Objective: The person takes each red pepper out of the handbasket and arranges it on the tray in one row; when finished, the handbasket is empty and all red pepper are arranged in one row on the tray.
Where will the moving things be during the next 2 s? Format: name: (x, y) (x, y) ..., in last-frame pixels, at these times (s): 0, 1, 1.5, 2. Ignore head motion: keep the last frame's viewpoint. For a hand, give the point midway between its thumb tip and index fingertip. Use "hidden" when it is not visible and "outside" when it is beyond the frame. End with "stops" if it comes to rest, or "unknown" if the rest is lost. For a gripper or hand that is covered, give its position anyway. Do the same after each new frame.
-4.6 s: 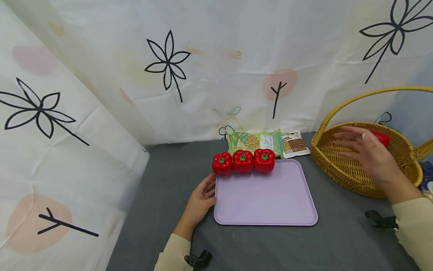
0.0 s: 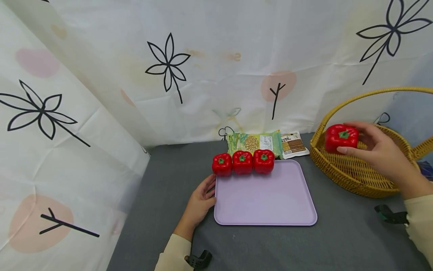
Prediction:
red bell pepper: (341, 139) (297, 161) (290, 163) (287, 159)
right hand: (343, 136) (298, 160) (290, 162) (287, 157)

